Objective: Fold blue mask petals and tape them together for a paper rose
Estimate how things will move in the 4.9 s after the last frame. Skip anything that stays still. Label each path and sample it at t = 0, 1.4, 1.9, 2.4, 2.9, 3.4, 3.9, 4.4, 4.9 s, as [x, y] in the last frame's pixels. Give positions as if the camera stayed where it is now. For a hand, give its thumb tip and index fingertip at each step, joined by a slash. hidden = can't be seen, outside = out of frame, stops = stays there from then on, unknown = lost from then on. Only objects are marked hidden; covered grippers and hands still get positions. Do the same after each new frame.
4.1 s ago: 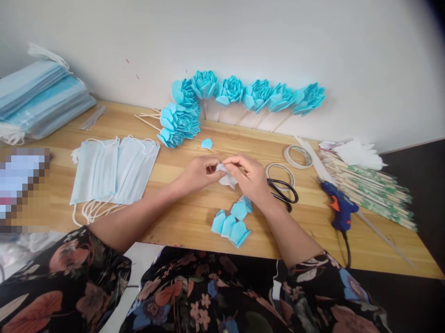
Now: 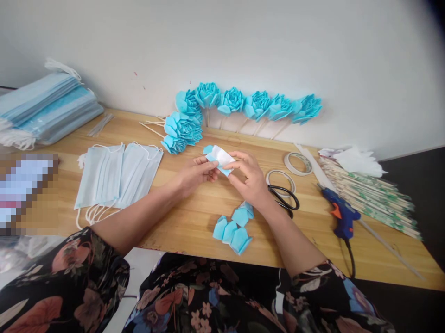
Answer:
blue and white mask fabric petal: [222, 160] [223, 163] [224, 169] [226, 169] [225, 177] stops
left hand: [223, 164]/[219, 166] [227, 167]/[218, 170] [227, 167]/[219, 168] [228, 170]/[220, 177] [231, 170]/[222, 179] [227, 168]/[223, 175] [226, 166]/[221, 175] [224, 165]/[220, 171] [228, 169]/[224, 176]
right hand: [230, 173]/[224, 169] [236, 162]/[231, 152] [223, 175]/[220, 162] [225, 172]/[225, 156] [231, 170]/[226, 169] [231, 170]/[225, 170] [232, 171]/[224, 171] [237, 163]/[232, 153] [233, 167]/[231, 167]

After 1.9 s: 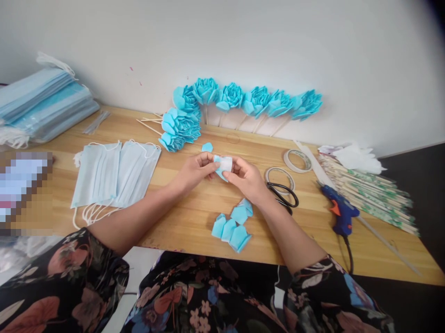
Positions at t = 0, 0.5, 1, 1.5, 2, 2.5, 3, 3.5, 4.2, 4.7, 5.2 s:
left hand: [226, 164]/[218, 166] [227, 167]/[218, 175] [229, 168]/[221, 176] [226, 166]/[222, 173] [224, 164]/[220, 172] [222, 163]/[219, 169] [227, 166]/[223, 173] [223, 164]/[219, 172] [223, 162]/[219, 171] [218, 158]/[216, 166] [222, 160]/[219, 168]
right hand: [222, 172]/[219, 159] [224, 169]/[224, 153] [230, 168]/[225, 167] [230, 168]/[224, 168] [231, 168]/[223, 169] [236, 161]/[231, 150] [232, 164]/[230, 164] [230, 167]/[227, 168] [231, 167]/[227, 167] [235, 162]/[233, 151] [229, 164]/[229, 169]

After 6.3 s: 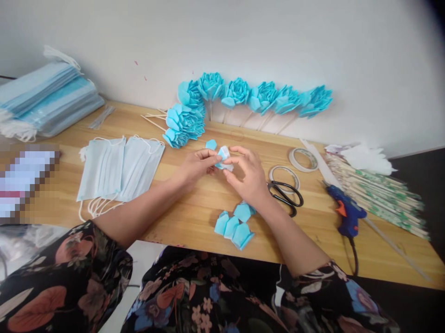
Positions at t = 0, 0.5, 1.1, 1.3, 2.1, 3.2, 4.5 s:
right hand: [227, 169]/[225, 164] [230, 166]/[230, 167] [230, 166]/[232, 169] [230, 166]/[232, 169] [230, 163]/[233, 171] [233, 161]/[234, 167] [281, 154]/[276, 151]

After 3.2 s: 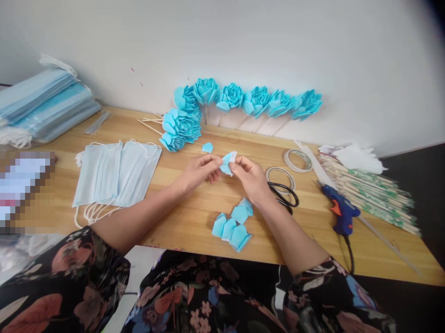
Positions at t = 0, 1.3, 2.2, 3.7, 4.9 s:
blue and white mask fabric petal: [227, 163] [220, 164] [223, 163] [222, 165] [223, 172]
left hand: [225, 161]/[221, 167] [222, 166]/[216, 169] [227, 166]/[219, 170] [227, 169]/[218, 172] [226, 172]/[219, 176]
right hand: [228, 164]/[230, 169] [274, 156]/[270, 152] [227, 173]/[226, 173] [230, 170]/[227, 156] [232, 168]/[223, 168]

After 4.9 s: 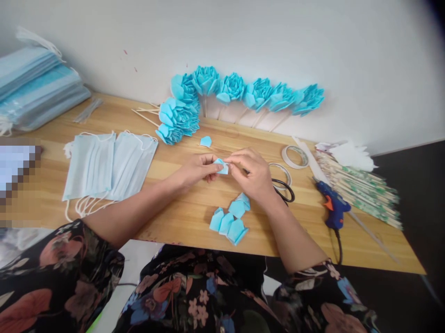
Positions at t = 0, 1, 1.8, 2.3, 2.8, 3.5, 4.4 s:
right hand: [231, 163]/[222, 163] [235, 162]/[219, 161] [236, 160]/[222, 158] [235, 163]/[219, 161] [233, 164]/[217, 163] [225, 165]/[223, 148] [226, 165]/[224, 148]

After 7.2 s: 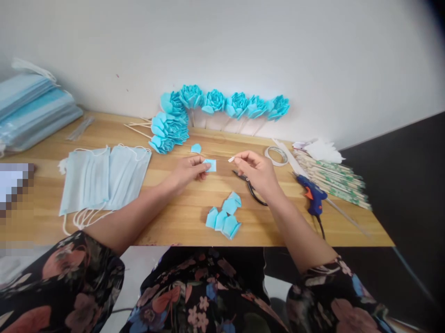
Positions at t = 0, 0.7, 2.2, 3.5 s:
small white tape strip: [232, 159] [216, 168] hidden hidden
right hand: [235, 160]/[233, 162] [219, 166]/[219, 153] [218, 167]/[211, 169] [215, 171]/[213, 154]

